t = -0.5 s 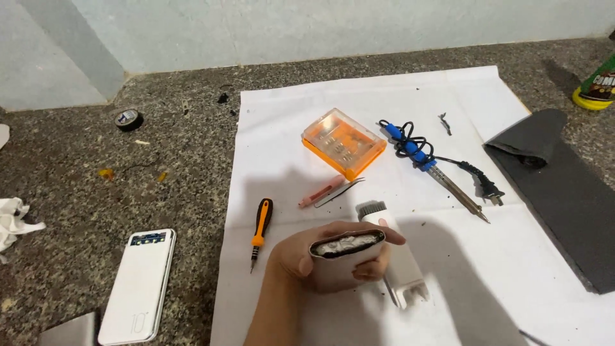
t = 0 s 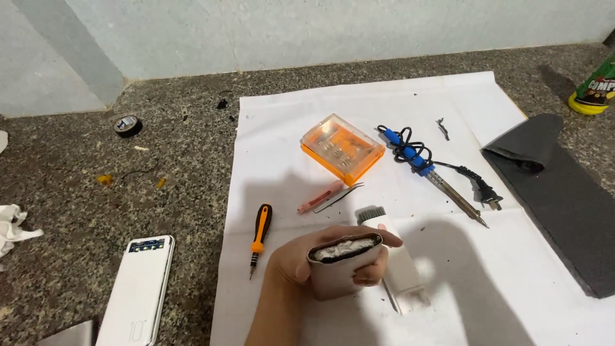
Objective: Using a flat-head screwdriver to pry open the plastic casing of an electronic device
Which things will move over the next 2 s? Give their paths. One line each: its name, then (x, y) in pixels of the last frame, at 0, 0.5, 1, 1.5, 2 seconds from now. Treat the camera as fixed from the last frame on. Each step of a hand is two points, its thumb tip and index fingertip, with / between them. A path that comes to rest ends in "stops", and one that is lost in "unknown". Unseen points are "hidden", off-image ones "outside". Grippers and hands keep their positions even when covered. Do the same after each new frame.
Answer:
silver open-ended power bank casing: (344, 265) (346, 274) (347, 278) stops
blue-handled flat-head screwdriver: hidden (567, 158) (469, 144) (488, 145) (470, 186)
left hand: (305, 277)/(399, 241) (302, 279)/(404, 260) (303, 291)/(387, 247) (302, 295)/(396, 257) (298, 297)/(392, 273)

